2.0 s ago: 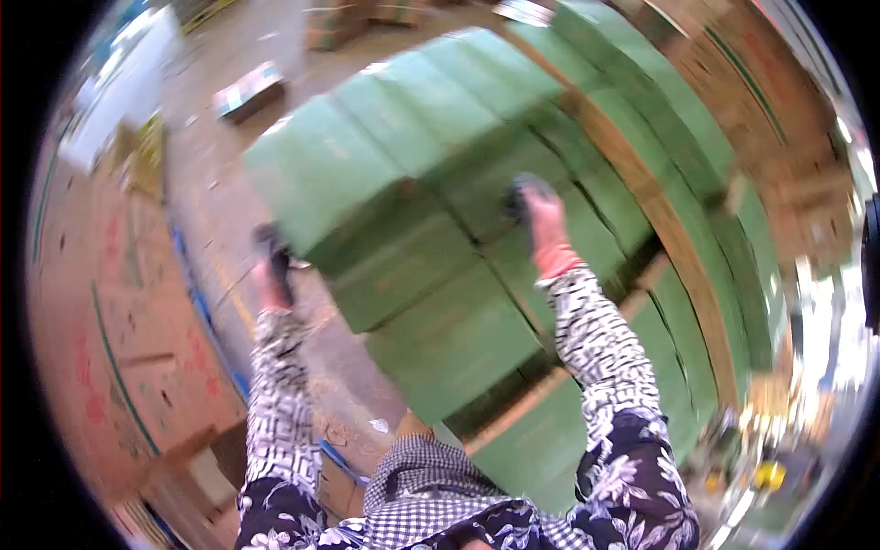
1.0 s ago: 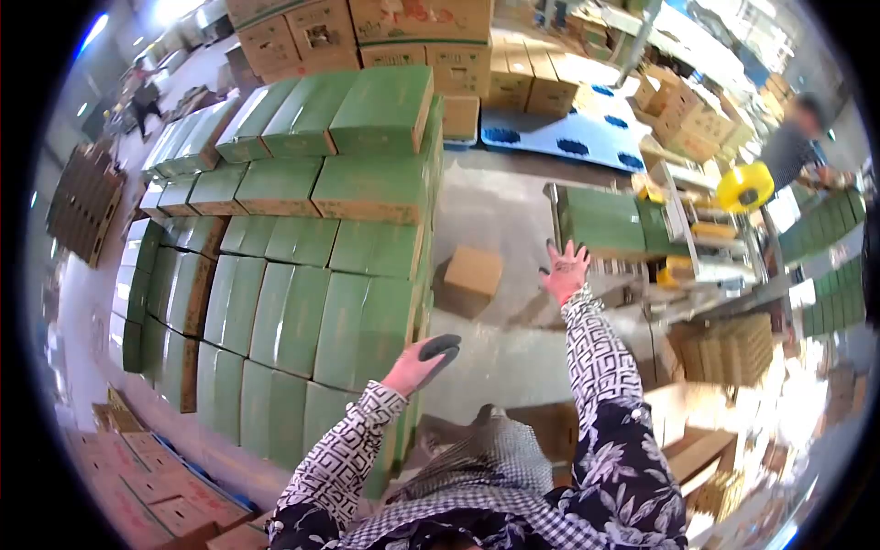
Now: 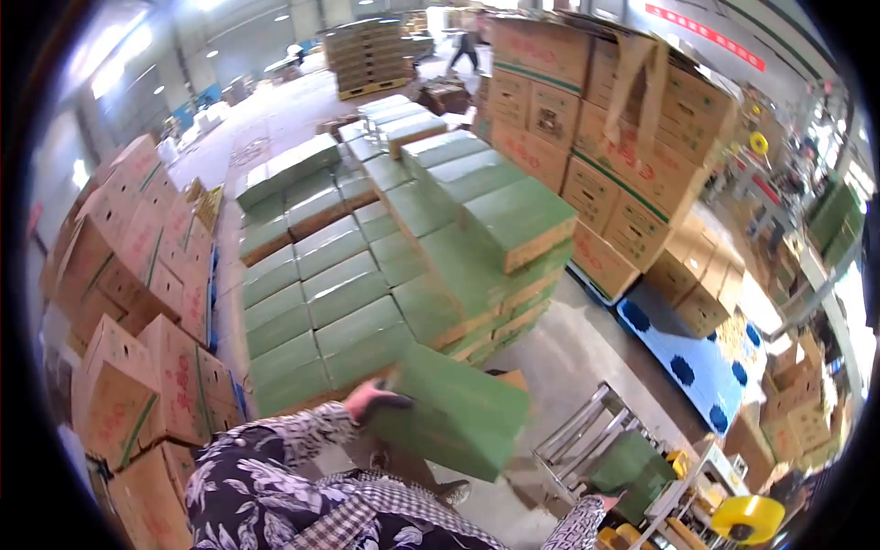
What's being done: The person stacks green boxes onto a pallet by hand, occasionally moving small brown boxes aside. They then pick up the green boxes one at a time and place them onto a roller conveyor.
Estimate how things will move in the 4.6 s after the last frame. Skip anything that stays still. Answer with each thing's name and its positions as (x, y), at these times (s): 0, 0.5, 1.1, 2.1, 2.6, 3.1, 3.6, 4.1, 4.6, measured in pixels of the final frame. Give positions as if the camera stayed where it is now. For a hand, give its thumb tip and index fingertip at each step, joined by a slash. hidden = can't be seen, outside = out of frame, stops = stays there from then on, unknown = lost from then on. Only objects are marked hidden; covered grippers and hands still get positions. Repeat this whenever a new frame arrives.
green cardboard box: (451, 410) (297, 306) (344, 324) (316, 292) (316, 292) (316, 292) (316, 292) (320, 311) (274, 284)
green cardboard box: (633, 474) (454, 415) (409, 349) (361, 314) (361, 314) (361, 314) (361, 314) (361, 314) (324, 323)
green cardboard box: hidden hidden hidden hidden (644, 477) (644, 477) (658, 543) (565, 478) (444, 398)
left hand: (405, 402)/(408, 391) (301, 331)/(312, 338) (362, 331)/(362, 352) (330, 289)/(317, 274) (363, 282)/(359, 245) (268, 393)/(249, 348) (287, 307)/(292, 299) (292, 311)/(293, 307) (285, 290)/(290, 285)
right hand: (630, 479)/(625, 467) (523, 446)/(513, 436) (477, 355)/(468, 353) (498, 489)/(487, 494) (503, 511)/(497, 518) (591, 508)/(583, 505) (637, 548)/(633, 541) (558, 531)/(556, 518) (433, 454)/(441, 435)

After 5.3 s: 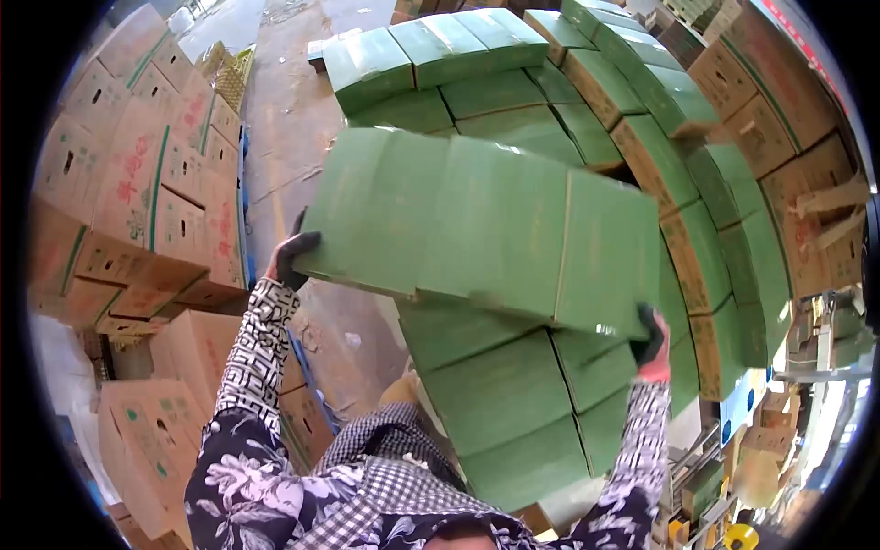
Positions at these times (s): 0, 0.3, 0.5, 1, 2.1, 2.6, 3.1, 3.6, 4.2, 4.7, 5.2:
green cardboard box: (374, 209) (357, 108) (364, 99) (618, 308) stops
green cardboard box: (495, 230) (440, 92) (443, 83) (471, 105) stops
green cardboard box: (608, 254) (524, 86) (521, 70) (734, 249) stops
green cardboard box: hidden hidden hidden hidden (685, 441) (520, 350) (514, 328) (442, 338) (442, 338) (504, 380) (570, 443)
green cardboard box: hidden hidden hidden hidden (723, 436) (690, 445) (611, 354) (549, 360) (549, 360) (603, 392) (631, 404)
green cardboard box: hidden hidden hidden hidden hidden hidden hidden (708, 435) (651, 477) (659, 412) (703, 394)
left hand: (310, 238)/(321, 213) (327, 172)/(324, 161) (340, 152)/(343, 143) (330, 157)/(333, 153) (663, 438)/(667, 428) (500, 394)/(508, 373) (492, 373)/(492, 356) (463, 371)/(422, 357) (358, 396)/(327, 384) (452, 411)/(438, 384) (488, 474)/(460, 435)
right hand: (653, 314)/(640, 303) (595, 114)/(589, 119) (587, 114)/(579, 122) (627, 271)/(614, 261) (723, 440)/(713, 432) (685, 469)/(678, 458) (649, 399)/(644, 386) (709, 459)/(697, 453) (679, 495)/(675, 485) (685, 431)/(683, 418) (705, 393)/(701, 380)

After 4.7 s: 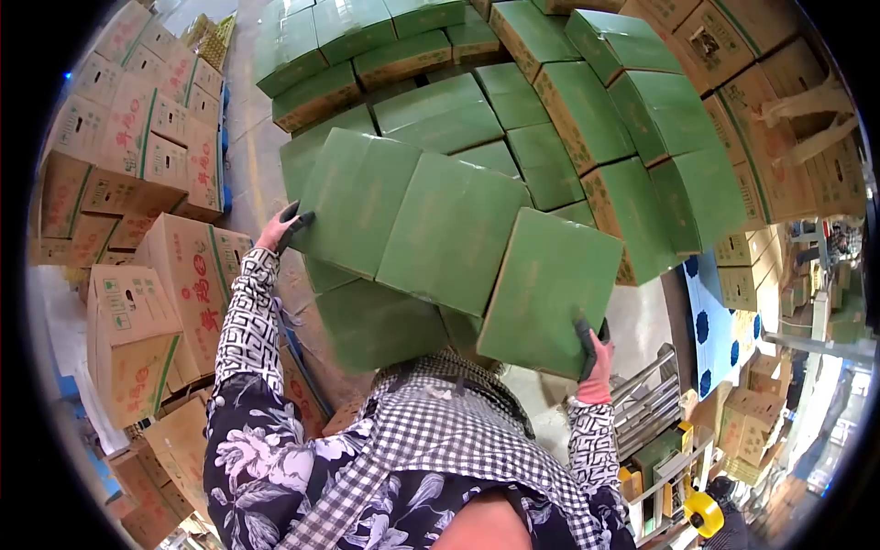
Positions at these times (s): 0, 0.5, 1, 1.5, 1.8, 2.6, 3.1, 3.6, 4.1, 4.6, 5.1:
green cardboard box: (355, 201) (332, 211) (311, 139) (387, 103) stops
green cardboard box: (451, 231) (439, 217) (410, 101) (437, 71) stops
green cardboard box: (550, 293) (551, 230) (503, 78) (502, 57) stops
green cardboard box: hidden hidden hidden (688, 415) (643, 384) (506, 246) (472, 235) (361, 211) (361, 211) (397, 287) (491, 311)
green cardboard box: hidden hidden hidden hidden (673, 431) (659, 440) (572, 275) (437, 232) (437, 232) (437, 232) (552, 269)
green cardboard box: hidden hidden hidden hidden hidden hidden hidden (697, 411) (714, 396) (659, 337) (706, 304)
left hand: (305, 214)/(308, 201) (290, 244)/(295, 223) (281, 173)/(287, 164) (490, 358)/(503, 342) (554, 321)/(547, 319) (439, 253)/(450, 247) (442, 266)/(458, 259) (343, 249)/(363, 249) (338, 289)/(320, 304) (339, 300)/(336, 292) (390, 313)/(378, 293)
right hand: (588, 331)/(589, 314) (606, 272)/(602, 255) (562, 81)/(572, 80) (669, 353)/(693, 353) (597, 366)/(630, 371) (640, 454)/(636, 437) (606, 318)/(603, 304) (655, 377)/(647, 370) (706, 405)/(698, 397) (663, 392)/(675, 367) (693, 297)/(684, 283)

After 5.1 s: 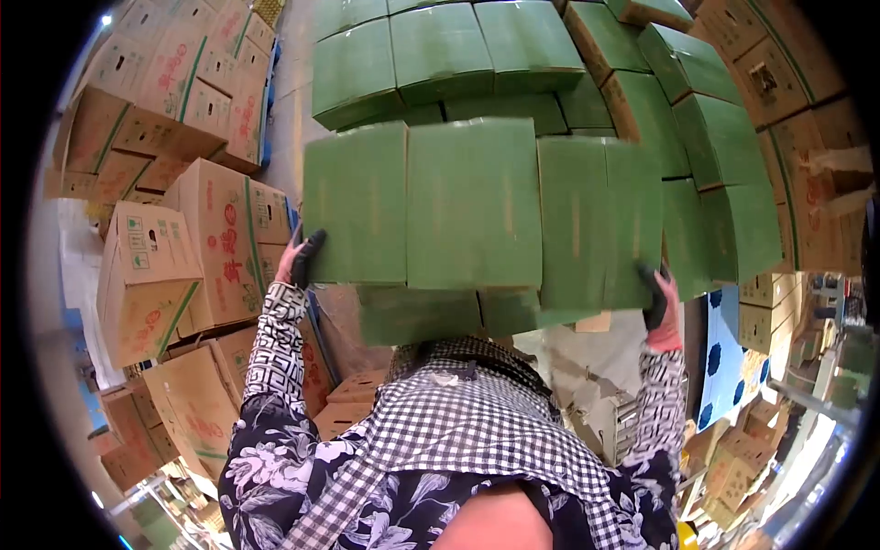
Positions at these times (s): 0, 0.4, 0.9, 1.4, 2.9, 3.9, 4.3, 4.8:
green cardboard box: (355, 206) (367, 168) (280, 85) stops
green cardboard box: (473, 203) (468, 150) (373, 34) stops
green cardboard box: (601, 223) (570, 135) (594, 67) stops
green cardboard box: hidden hidden (658, 437) (621, 374) (346, 140) (432, 147) (411, 141) (365, 122)
left hand: (321, 231)/(320, 215) (334, 194)/(340, 188) (257, 161)/(255, 162) (499, 279)/(507, 271) (321, 202)/(332, 191) (525, 219)/(528, 225) (501, 201)/(504, 209) (328, 150)/(345, 157)
right hand: (654, 275)/(645, 258) (628, 163)/(621, 161) (578, 276)/(592, 257) (574, 331)/(610, 344) (482, 323)/(489, 321) (568, 378)/(562, 382) (569, 372)/(565, 378) (608, 402)/(593, 384)

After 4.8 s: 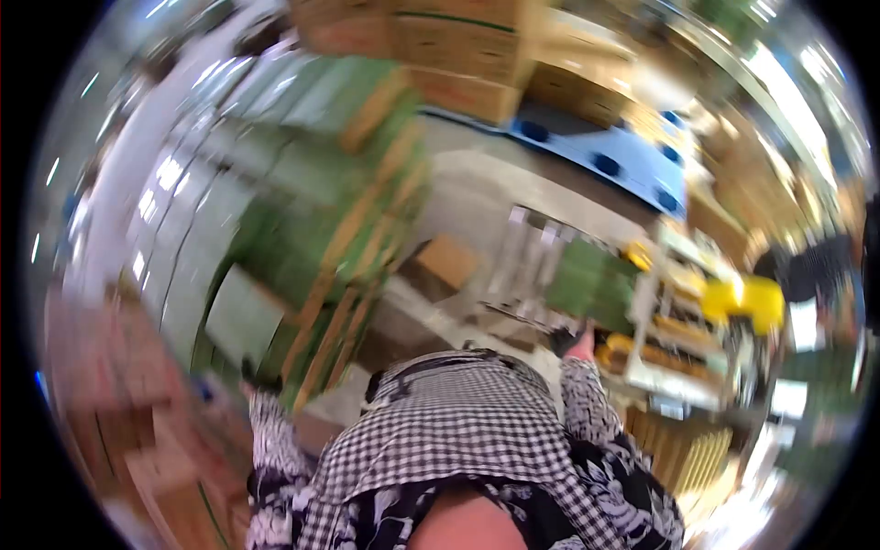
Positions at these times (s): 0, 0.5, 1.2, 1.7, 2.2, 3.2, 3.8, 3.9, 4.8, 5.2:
green cardboard box: (247, 319) (280, 343) (296, 315) (242, 410) stops
green cardboard box: (591, 282) (638, 340) (358, 260) (255, 333) stops
green cardboard box: hidden hidden hidden (602, 282) (595, 282) (344, 256) (265, 281) stops
green cardboard box with brown end: (444, 264) (444, 264) (444, 264) (444, 264) (444, 264) (444, 264) (444, 264) (444, 264) (413, 304) (434, 330)
green cardboard box: hidden hidden hidden hidden hidden hidden (598, 278) (598, 278) (660, 419) (583, 434)
left hand: (246, 356)/(261, 351) (281, 383)/(290, 372) (300, 354)/(308, 353) (293, 357)/(261, 336) (281, 393)/(245, 384) (347, 395)/(307, 363) (410, 372)/(395, 347) (429, 357)/(417, 334) (406, 303)/(411, 273) (433, 347)/(414, 317)
right hand: (593, 317)/(572, 319) (629, 350)/(618, 343) (410, 244)/(415, 235) (512, 312)/(527, 307) (598, 295)/(592, 290) (371, 216)/(372, 216) (517, 310)/(523, 299) (560, 314)/(576, 295) (629, 429)/(660, 395) (623, 459)/(631, 450)

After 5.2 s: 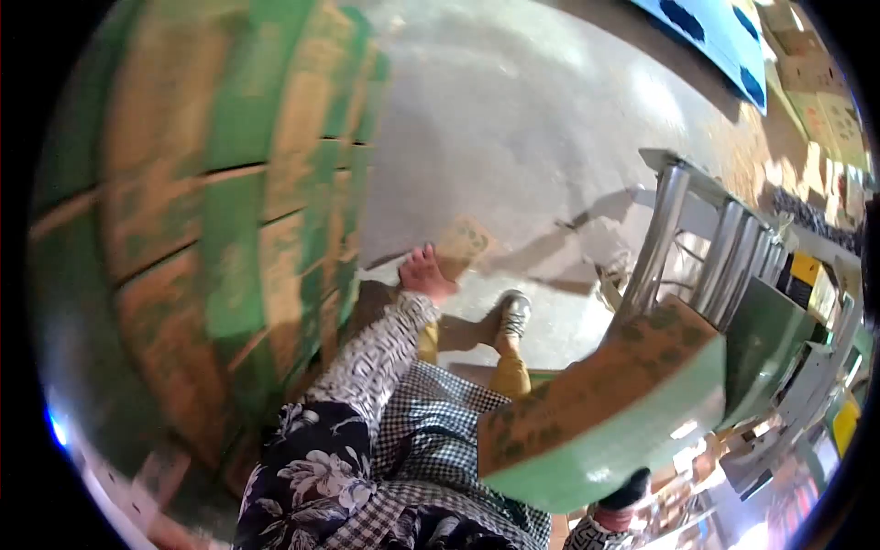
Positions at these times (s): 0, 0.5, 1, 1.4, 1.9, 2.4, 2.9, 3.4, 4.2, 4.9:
green cardboard box with brown end: (454, 250) (265, 325) (176, 246) (182, 236) (189, 223) (197, 210) (175, 251) (94, 224) (88, 125) (65, 224)
green cardboard box: (605, 412) (540, 336) (211, 335) (212, 328) (213, 318) (213, 309) (218, 316) (109, 251) (107, 113) (72, 212)
green cardboard box: (763, 351) (763, 351) (763, 351) (763, 351) (532, 234) (360, 293) (262, 403) (116, 304) (120, 124) (83, 197)
left hand: (452, 285)/(427, 249) (255, 481)/(210, 414) (166, 301)/(156, 290) (182, 272)/(171, 265) (167, 288)/(157, 284) (167, 265)/(168, 248) (157, 268)/(164, 251) (97, 211)/(103, 204) (98, 104)/(102, 100) (197, 296)/(194, 284)
right hand: (632, 463)/(643, 447) (582, 360)/(580, 334) (255, 345)/(260, 308) (589, 221)/(590, 217) (568, 259)/(552, 235) (391, 348)/(396, 314) (433, 350)/(431, 323) (213, 274)/(216, 250) (146, 103)/(157, 93) (347, 285)/(362, 266)

